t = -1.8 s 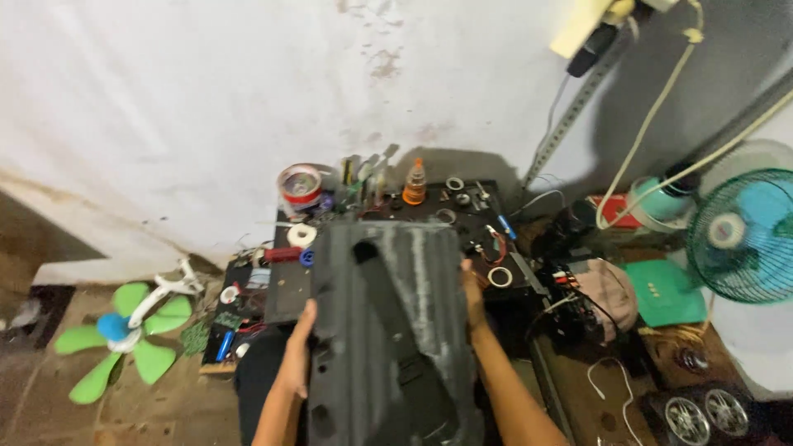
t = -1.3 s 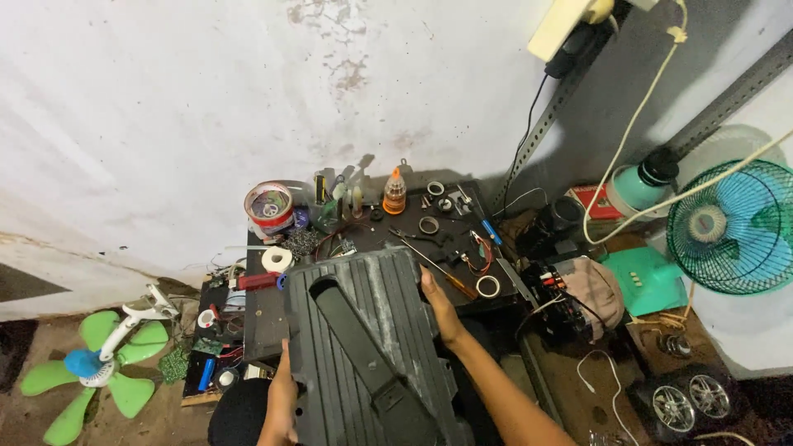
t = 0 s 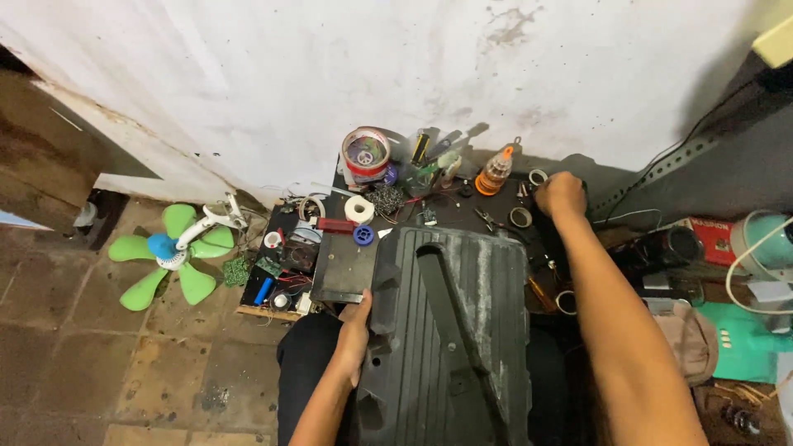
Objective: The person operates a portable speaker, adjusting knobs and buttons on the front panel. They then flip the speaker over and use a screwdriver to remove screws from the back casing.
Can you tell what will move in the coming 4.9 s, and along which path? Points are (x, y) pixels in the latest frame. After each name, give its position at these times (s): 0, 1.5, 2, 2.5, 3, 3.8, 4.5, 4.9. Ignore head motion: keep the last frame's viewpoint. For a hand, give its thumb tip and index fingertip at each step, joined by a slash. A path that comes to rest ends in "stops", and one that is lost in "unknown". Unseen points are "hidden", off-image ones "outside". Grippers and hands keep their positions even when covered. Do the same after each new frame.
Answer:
black portable speaker: (446, 337) (445, 344) (450, 348) (458, 342) (461, 343) (453, 346) (460, 344) (463, 349)
left hand: (364, 289)/(374, 299) (366, 293)/(381, 294) (364, 301)/(377, 295) (360, 333)/(375, 287) (370, 333)/(392, 296) (361, 335)/(382, 297) (382, 319)/(386, 310) (384, 324)/(398, 297)
right hand: (547, 188)/(544, 201) (552, 219)/(541, 214) (525, 291)/(520, 284) (575, 320)/(575, 278) (576, 266)/(571, 261) (373, 268)/(376, 271) (353, 288)/(355, 296) (356, 294)/(364, 299)

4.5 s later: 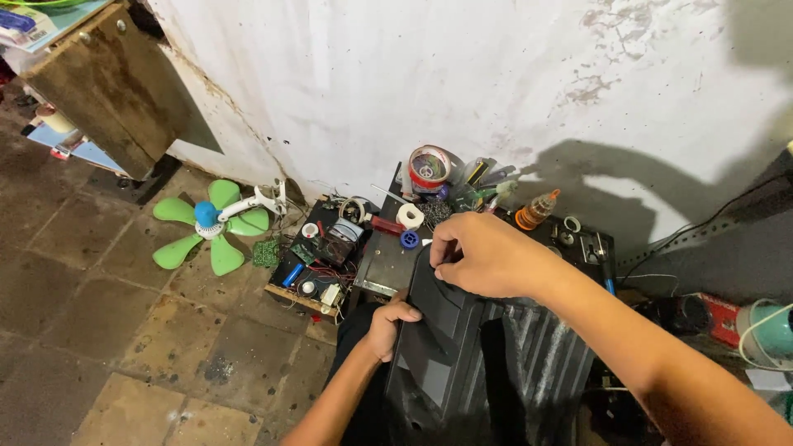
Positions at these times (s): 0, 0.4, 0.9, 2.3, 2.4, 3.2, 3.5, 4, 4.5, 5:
black portable speaker: (486, 353) (490, 357) (490, 355) (429, 331) (430, 329) (493, 341) (487, 340) stops
orange-handled screwdriver: hidden hidden hidden (561, 305) (560, 304) (590, 290) (487, 301) (457, 295) (449, 295) (443, 294)
left hand: (416, 316)/(421, 309) (419, 320)/(436, 298) (428, 334)/(439, 309) (354, 312)/(360, 298) (355, 311)/(362, 297) (413, 315)/(437, 292) (418, 314)/(443, 294) (415, 313)/(435, 292) (418, 319)/(423, 310) (415, 313)/(425, 290)
right hand: (439, 264)/(437, 273) (439, 270)/(441, 278) (432, 264)/(453, 284) (561, 324)/(572, 319) (559, 323)/(568, 319) (644, 314)/(625, 297) (562, 318)/(507, 309) (491, 323)/(478, 300) (489, 328)/(464, 303) (475, 333)/(456, 314)

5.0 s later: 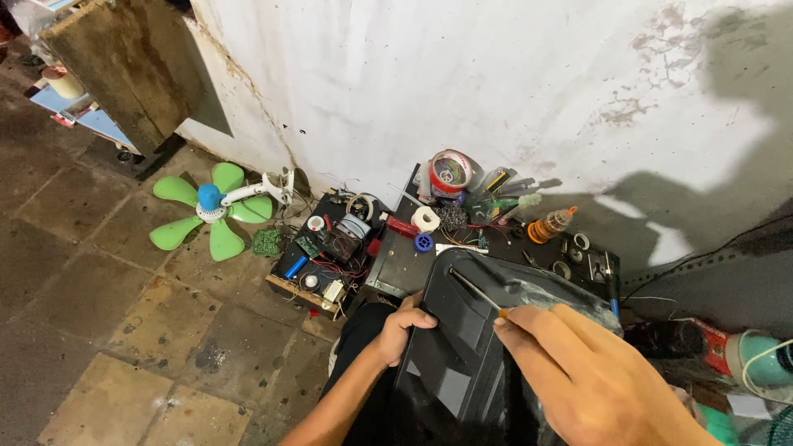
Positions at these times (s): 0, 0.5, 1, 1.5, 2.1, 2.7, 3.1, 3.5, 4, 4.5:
black portable speaker: (493, 353) (491, 355) (494, 354) (493, 356) (488, 355) (490, 352) (487, 353) (478, 360) (483, 363) (485, 360)
orange-handled screwdriver: (497, 307) (478, 283) (485, 274) (492, 296) (487, 302) (484, 290) (479, 292) (479, 289) (477, 286) (470, 278)
left hand: (425, 317)/(434, 294) (425, 314)/(435, 295) (428, 317)/(448, 298) (430, 319)/(453, 299) (430, 319)/(451, 299) (424, 320)/(431, 310) (425, 317)/(434, 300) (427, 312)/(435, 294) (423, 323)/(434, 315) (426, 329)/(436, 312)
right hand: (529, 351)/(505, 328) (533, 312)/(482, 307) (486, 287)/(501, 292) (534, 330)/(506, 324) (510, 349)/(497, 318) (524, 328)/(518, 332) (499, 326)/(506, 328) (530, 330)/(513, 343) (521, 322)/(508, 329) (540, 320)/(516, 319)

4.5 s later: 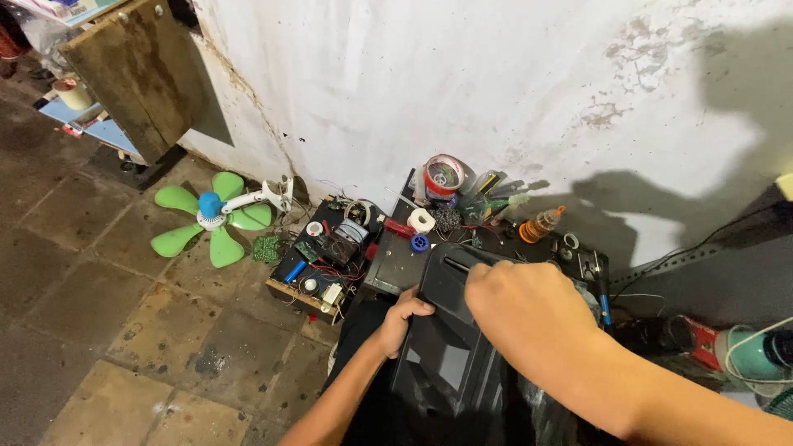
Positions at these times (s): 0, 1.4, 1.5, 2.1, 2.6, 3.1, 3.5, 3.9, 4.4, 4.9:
orange-handled screwdriver: (461, 268) (459, 263) (455, 262) (458, 265) (453, 263) (584, 235) (593, 276) (575, 278) (572, 279) (616, 312)
left hand: (422, 322)/(430, 305) (425, 313)/(434, 304) (423, 311)/(436, 297) (423, 309)/(433, 292) (424, 307)/(436, 296) (426, 306)/(445, 290) (426, 301)/(441, 291) (421, 324)/(404, 295) unknown
right hand: (525, 304)/(504, 303) (500, 273)/(500, 294) (499, 273)/(493, 283) (500, 280)/(496, 290) (495, 298)/(485, 292) (580, 259)/(579, 259) (574, 303)/(555, 276) (552, 298)/(545, 269) (553, 298)/(552, 282) (591, 328)/(582, 311)

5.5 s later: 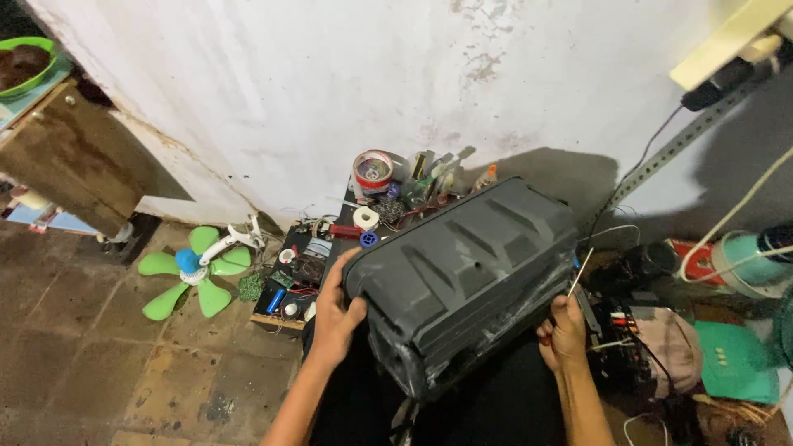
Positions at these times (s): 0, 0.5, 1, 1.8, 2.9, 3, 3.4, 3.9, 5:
black portable speaker: (461, 282) (455, 268) (444, 255) (474, 231) (430, 175) (426, 169) (431, 167) (439, 174) (456, 278)
orange-handled screwdriver: (574, 285) (567, 281) (566, 269) (633, 269) (570, 150) (568, 130) (586, 142) (578, 152) (589, 312)
left hand: (360, 300)/(364, 252) (337, 255)/(348, 222) (316, 234)/(334, 209) (320, 216)/(333, 190) (317, 226)/(335, 210) (309, 222)/(337, 213) (299, 220)/(323, 196) (311, 221)/(339, 210) (319, 213)/(338, 186)
right hand: (557, 296)/(556, 302) (548, 284)/(548, 292) (537, 268)/(538, 274) (592, 253)/(612, 261) (518, 146)/(545, 126) (513, 131)/(536, 119) (539, 135)/(570, 125) (546, 144)/(576, 137) (545, 321)/(566, 314)

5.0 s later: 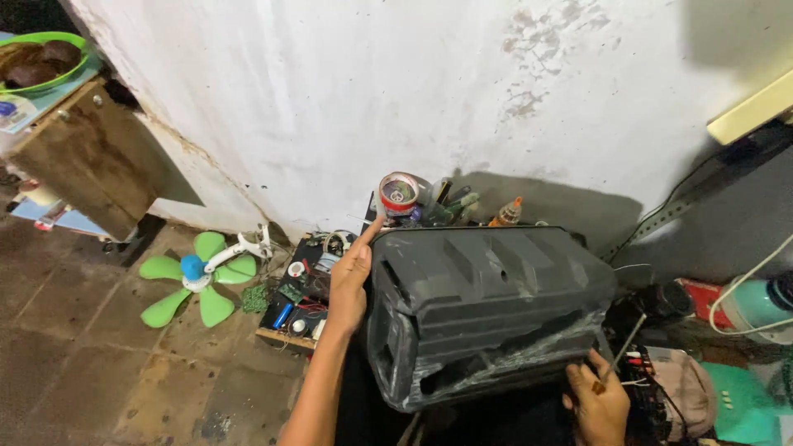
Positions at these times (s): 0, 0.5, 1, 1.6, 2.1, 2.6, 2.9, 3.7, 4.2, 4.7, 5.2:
black portable speaker: (489, 316) (482, 303) (476, 299) (475, 290) (478, 289) (477, 289) (477, 289) (476, 289) (470, 286) stops
orange-handled screwdriver: (617, 357) (607, 330) (590, 302) (417, 306) (410, 300) (410, 300) (410, 300) (412, 301) (411, 300) (403, 294) (405, 295)
left hand: (366, 247)/(380, 217) (368, 256)/(378, 231) (364, 257)/(368, 231) (363, 259)/(366, 235) (362, 262)/(366, 235) (362, 262)/(366, 235) (361, 262)/(366, 235) (363, 261)/(371, 239) (378, 284)/(370, 241) (370, 274)/(365, 242) (368, 274)/(357, 240)
right hand: (572, 363)/(591, 356) (570, 338)/(583, 322) (610, 353)/(597, 306) (462, 348)/(432, 318) (450, 336)/(435, 336) (447, 340)/(429, 317) (439, 336)/(427, 316) (433, 334)/(429, 322) (449, 336)/(439, 336) (447, 332)/(435, 327) (463, 336)/(441, 339)

